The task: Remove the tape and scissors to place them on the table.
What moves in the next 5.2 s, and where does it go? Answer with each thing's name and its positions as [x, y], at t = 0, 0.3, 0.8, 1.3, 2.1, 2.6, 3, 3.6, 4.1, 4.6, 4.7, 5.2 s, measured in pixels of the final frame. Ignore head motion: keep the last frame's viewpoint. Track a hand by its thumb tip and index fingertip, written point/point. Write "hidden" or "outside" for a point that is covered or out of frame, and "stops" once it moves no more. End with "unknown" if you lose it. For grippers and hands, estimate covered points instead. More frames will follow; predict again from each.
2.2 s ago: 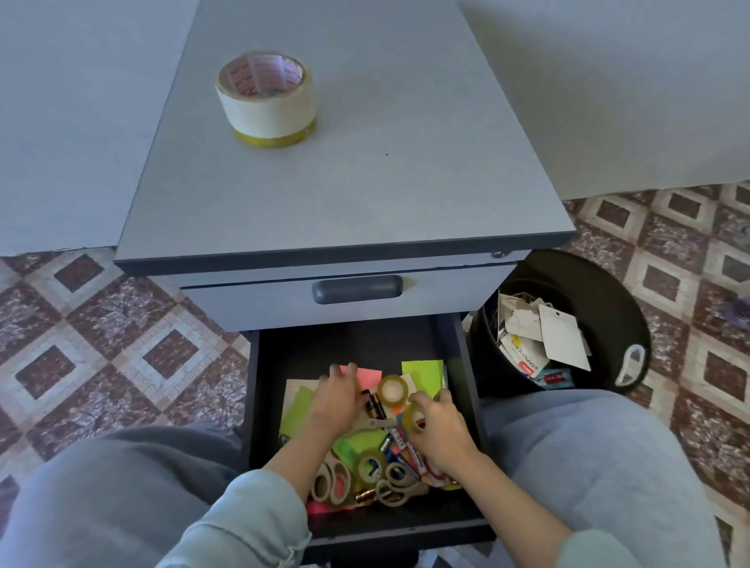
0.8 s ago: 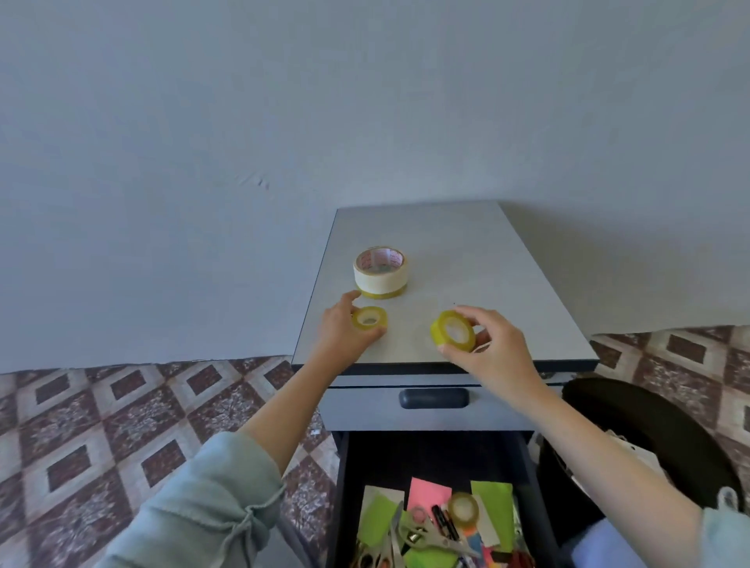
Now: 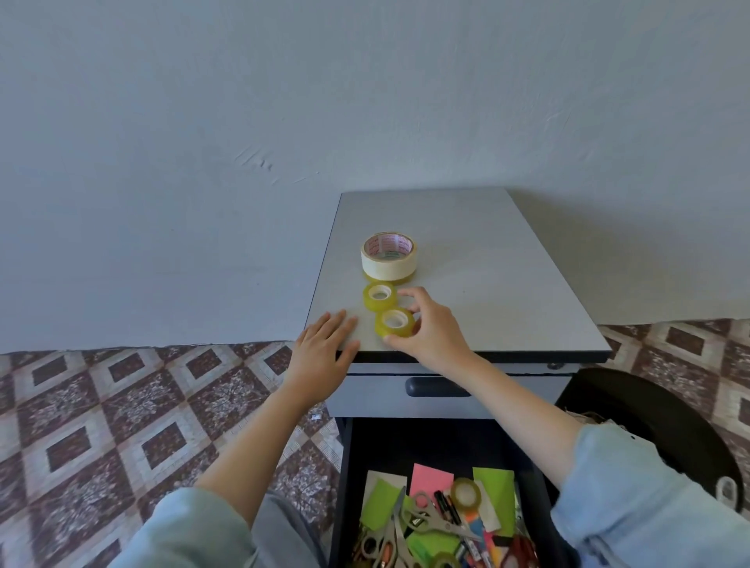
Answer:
small yellow tape roll: hidden hidden outside hidden hidden outside [389, 527] [419, 382] [425, 328] stops
small yellow tape roll: [445, 562] [445, 562] [445, 562] [445, 562] outside [448, 552] [448, 517] [489, 369] [479, 333] [466, 330] stops
left hand: [357, 334]/[353, 311] [352, 336]/[354, 309] [387, 454]/[388, 457] [368, 565]/[357, 555] outside/[359, 561] outside/[365, 548] [399, 544]/[385, 498] [427, 401]/[419, 350] [432, 339]/[427, 285] [427, 336]/[418, 288] [416, 337]/[408, 295] [393, 344]/[373, 310]
right hand: [381, 335]/[395, 291] [369, 338]/[384, 294] [454, 465]/[456, 467] [448, 553]/[448, 530] outside/[444, 544] outside/[447, 521] [436, 540]/[442, 509] [473, 390]/[491, 355] [470, 344]/[484, 294] [456, 341]/[471, 296] [455, 340]/[472, 295] [454, 340]/[487, 293]

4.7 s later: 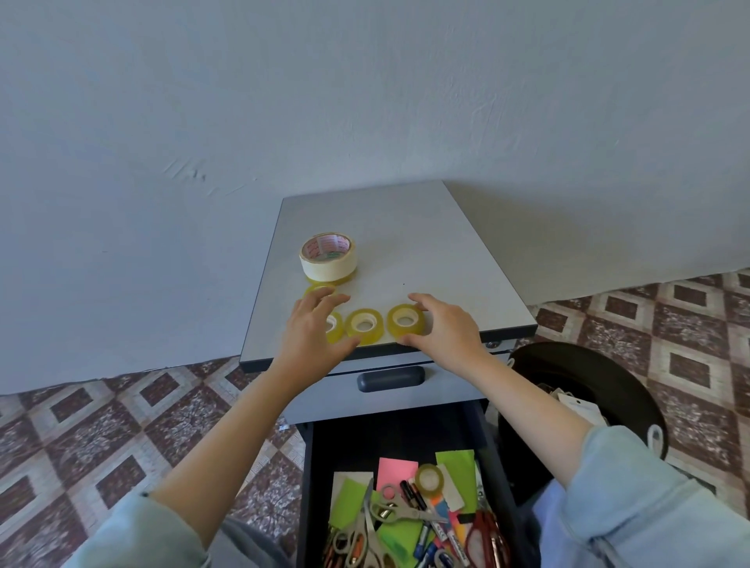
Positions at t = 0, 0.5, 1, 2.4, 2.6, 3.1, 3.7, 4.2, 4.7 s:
cream-handled scissors: [371, 541] [371, 541] [371, 541] [371, 541] [371, 528] [368, 517] [358, 517] [364, 534] [362, 493]
cream-handled scissors: [449, 560] [449, 560] [449, 560] outside outside [446, 559] [427, 507] [416, 508] [433, 465]
left hand: [356, 334]/[345, 293] [334, 344]/[312, 312] [358, 509]/[357, 511] [371, 556]/[353, 520] [392, 551]/[360, 520] [403, 553]/[358, 534] [382, 558]/[356, 566] [379, 559]/[358, 566] [380, 525]/[354, 526]
right hand: [394, 332]/[408, 287] [393, 332]/[422, 284] [442, 483]/[442, 487] [441, 540]/[434, 534] [436, 536]/[441, 544] [425, 526]/[443, 544] [410, 482]/[431, 506] [411, 537]/[422, 510] [421, 495]/[455, 486]

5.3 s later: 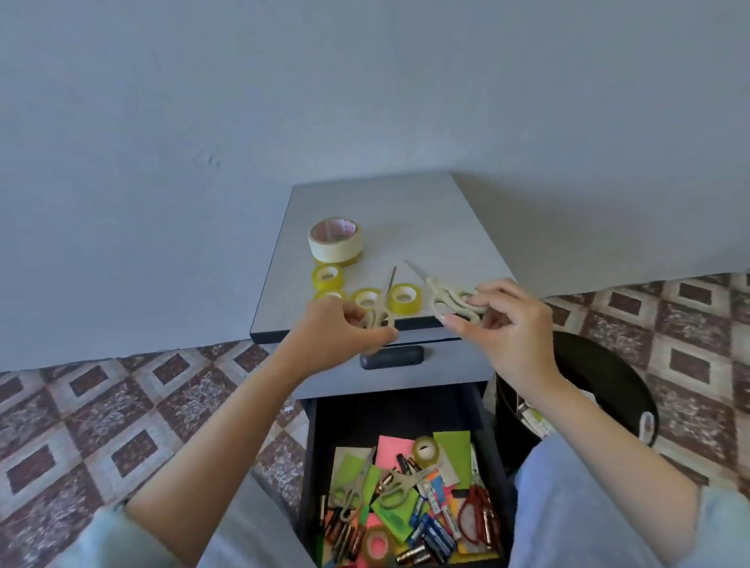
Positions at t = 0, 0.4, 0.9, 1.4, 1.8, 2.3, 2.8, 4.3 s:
cream-handled scissors: [382, 307] [386, 240] [398, 244] [374, 245] stops
cream-handled scissors: [446, 297] [456, 258] [472, 258] [450, 261] [416, 248] [403, 242] stops
left hand: [398, 331]/[358, 339] [398, 255]/[372, 244] [410, 252]/[386, 254] [371, 208]/[351, 195] [300, 260]/[288, 252] [300, 260]/[290, 254] [300, 258]/[288, 255] [376, 528]/[362, 529]
right hand: [445, 315]/[458, 305] [448, 272]/[464, 268] [467, 267]/[480, 267] [441, 272]/[464, 271] [423, 255]/[424, 250] [399, 256]/[408, 227] [392, 251]/[406, 221] [428, 446]/[431, 425]

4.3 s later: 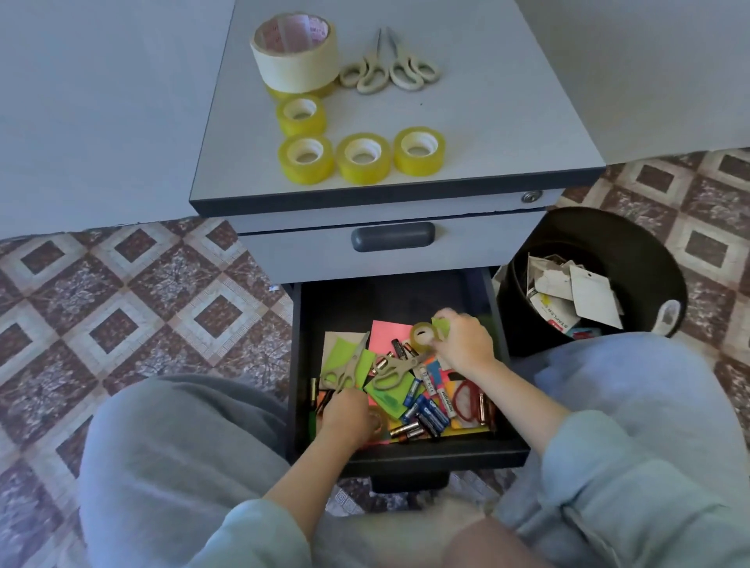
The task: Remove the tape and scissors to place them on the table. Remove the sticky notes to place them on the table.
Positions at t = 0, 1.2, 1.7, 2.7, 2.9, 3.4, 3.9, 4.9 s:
small yellow tape roll: [375, 422] [372, 412] [352, 364] [244, 150] [256, 141] [252, 147] stops
small yellow tape roll: [424, 336] [427, 343] [415, 326] [387, 188] [388, 164] [302, 115] [283, 121] [275, 129]
left hand: [371, 413]/[356, 413] [387, 419]/[359, 389] [369, 370]/[341, 345] [265, 161]/[211, 107] [264, 168]/[211, 112] [277, 199]/[216, 129] [275, 198]/[223, 132] [329, 327]/[332, 324]
right hand: [429, 337]/[433, 315] [415, 354]/[430, 328] [406, 347]/[412, 314] [373, 213]/[379, 147] [371, 187]/[383, 129] [286, 136]/[302, 86] [268, 137]/[285, 100] [392, 305]/[393, 311]

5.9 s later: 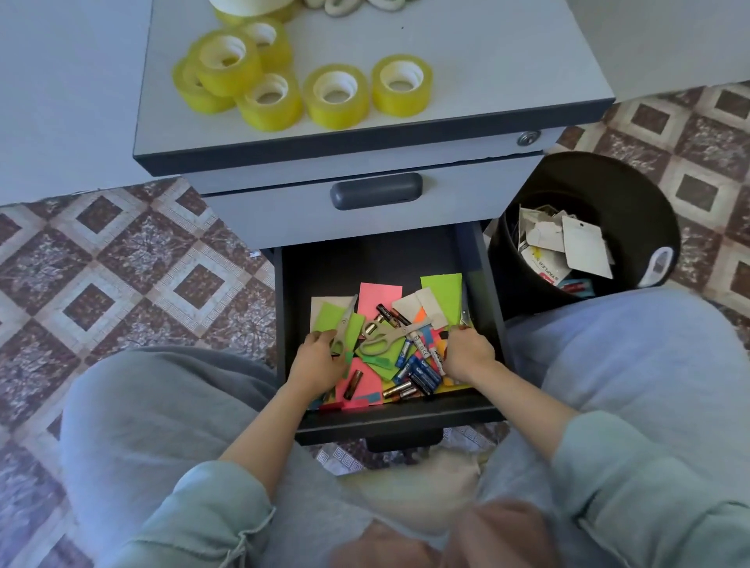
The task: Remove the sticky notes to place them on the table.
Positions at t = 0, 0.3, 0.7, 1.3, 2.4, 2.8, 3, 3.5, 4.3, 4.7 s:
lime green sticky note pad: [443, 295] [443, 295] [443, 295] [436, 286] [439, 306] [434, 279] [435, 281] [412, 276] [413, 282] [415, 283]
left hand: [346, 358]/[333, 328] [347, 362]/[336, 329] [342, 344]/[330, 320] [360, 308]/[355, 290] [360, 321]/[361, 324] [367, 321]/[368, 323] [345, 318]/[355, 316] [328, 359]/[321, 339] [329, 336]/[329, 320] [320, 358]/[328, 349]
right hand: [448, 359]/[451, 337] [436, 350]/[432, 324] [432, 329]/[427, 306] [439, 304]/[432, 277] [448, 282]/[443, 283] [463, 265]/[470, 264] [463, 269]/[469, 269] [441, 270]/[441, 269] [440, 278]/[435, 275] [440, 279]/[436, 275]

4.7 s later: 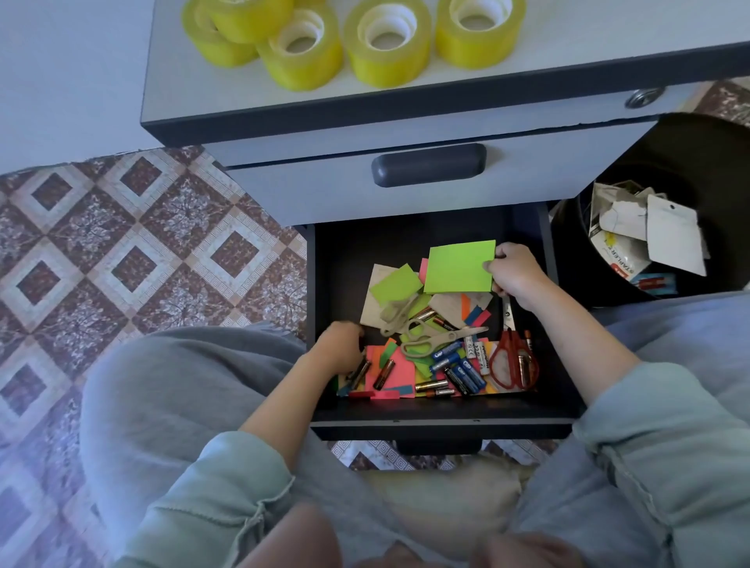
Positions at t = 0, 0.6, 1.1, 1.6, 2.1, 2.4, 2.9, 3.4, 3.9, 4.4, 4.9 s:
lime green sticky note pad: [459, 267] [461, 268] [468, 261] [483, 260] outside outside outside outside outside outside outside
pale orange sticky note pad: hidden hidden [366, 327] [388, 330] [567, 133] outside outside outside outside hidden hidden
left hand: [352, 344]/[361, 334] [359, 349]/[362, 347] [354, 307]/[345, 301] [367, 300]/[369, 307] [472, 131]/[507, 119] outside outside outside [627, 38]/outside outside outside
right hand: [490, 267]/[486, 261] [493, 267]/[491, 268] [500, 259]/[501, 263] [529, 252]/[534, 266] outside outside outside outside outside outside outside

